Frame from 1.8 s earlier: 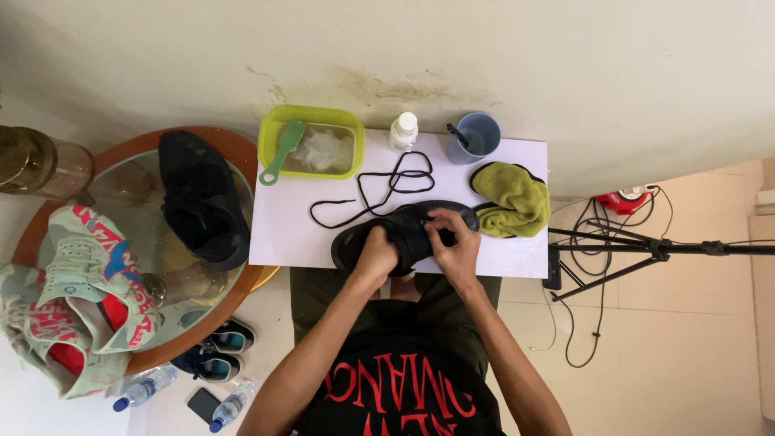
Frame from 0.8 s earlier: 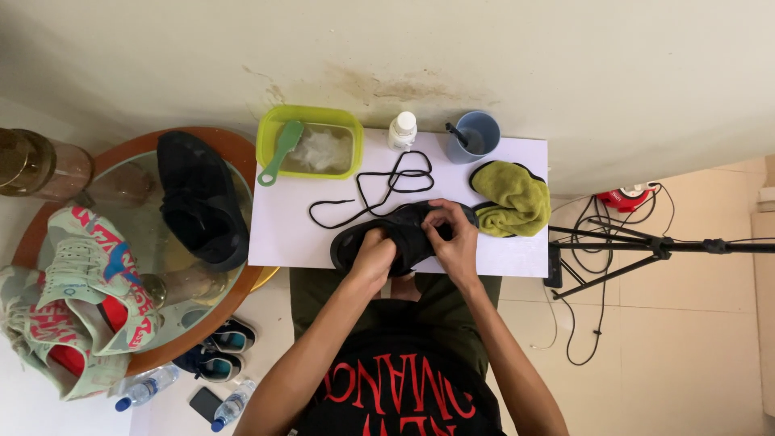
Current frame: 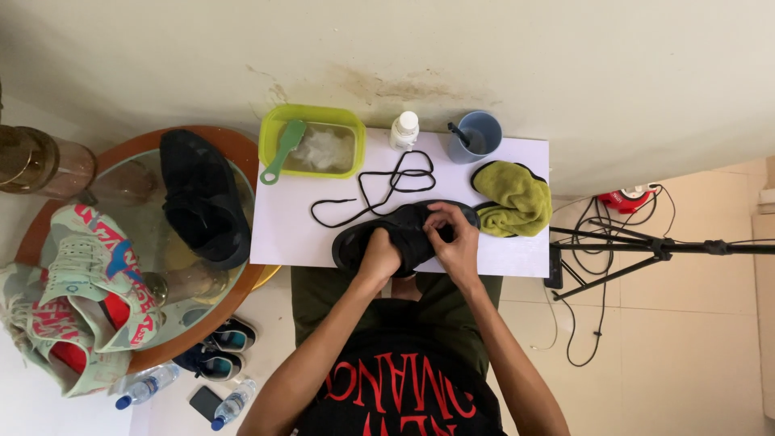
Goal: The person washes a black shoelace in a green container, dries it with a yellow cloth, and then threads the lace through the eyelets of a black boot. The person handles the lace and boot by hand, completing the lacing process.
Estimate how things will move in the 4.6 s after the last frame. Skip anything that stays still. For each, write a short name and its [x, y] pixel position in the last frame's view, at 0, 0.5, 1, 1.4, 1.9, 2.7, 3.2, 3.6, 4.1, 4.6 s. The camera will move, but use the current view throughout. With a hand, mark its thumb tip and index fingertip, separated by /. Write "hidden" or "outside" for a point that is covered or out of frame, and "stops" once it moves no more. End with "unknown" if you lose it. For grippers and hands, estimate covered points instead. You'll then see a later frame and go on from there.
left hand: [413, 236]/[406, 224] [389, 248]/[391, 251] [395, 235]/[394, 233] [400, 235]/[399, 220] [400, 240]/[406, 237] [403, 227]/[406, 216] [410, 223]/[404, 211] [429, 231]/[415, 214] [422, 223]/[412, 217] [405, 216]/[403, 214]
right hand: [425, 227]/[429, 207] [426, 223]/[425, 209] [433, 216]/[421, 210] [430, 217]/[418, 212] [429, 217]/[415, 216] [428, 222]/[417, 215] [431, 222]/[419, 213] [430, 216]/[426, 214] [433, 217]/[431, 213] [438, 217]/[435, 214]

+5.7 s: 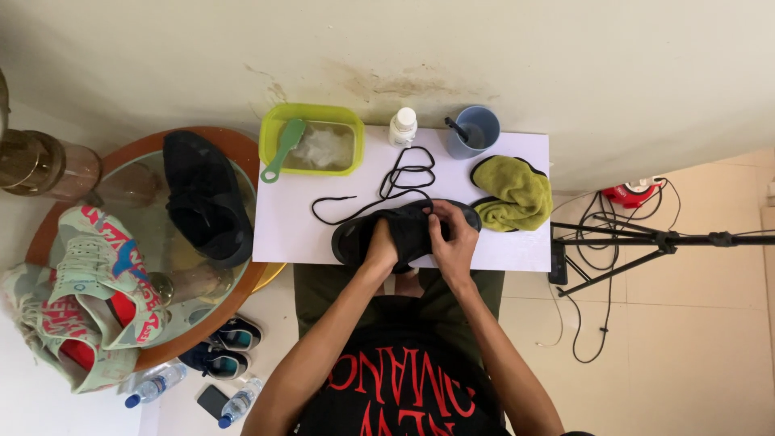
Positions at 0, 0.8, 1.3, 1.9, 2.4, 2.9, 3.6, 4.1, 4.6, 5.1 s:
left hand: [392, 216]/[405, 219] [396, 215]/[403, 214] [391, 217]/[395, 214] [395, 218]/[396, 214] [399, 220]/[398, 217] [403, 221]/[400, 218] [407, 227]/[402, 226] [399, 239]/[394, 244] [387, 241]/[387, 248] [385, 239]/[388, 237]
right hand: [433, 213]/[432, 202] [432, 210]/[430, 199] [430, 212]/[427, 200] [428, 213]/[429, 199] [428, 213]/[427, 199] [426, 211]/[427, 199] [428, 212]/[427, 202] [420, 216]/[431, 191] [397, 236]/[405, 232] [414, 230]/[412, 231]

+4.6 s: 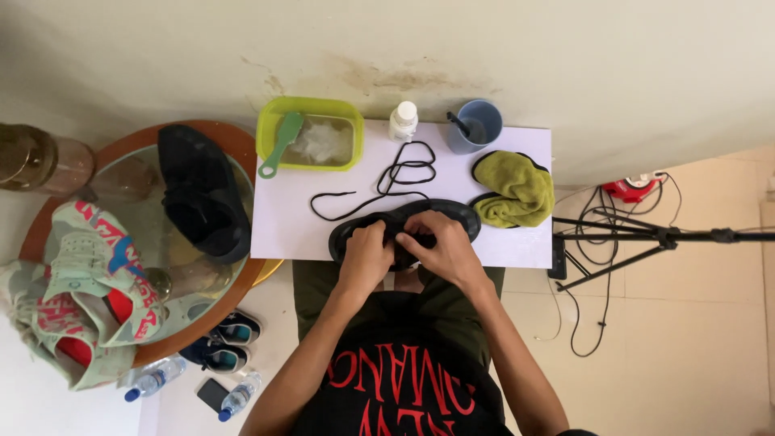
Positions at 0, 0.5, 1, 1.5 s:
left hand: [388, 239]/[388, 247] [387, 238]/[389, 235] [375, 240]/[380, 234] [385, 238]/[384, 230]
right hand: [398, 235]/[407, 230] [416, 229]/[414, 229] stops

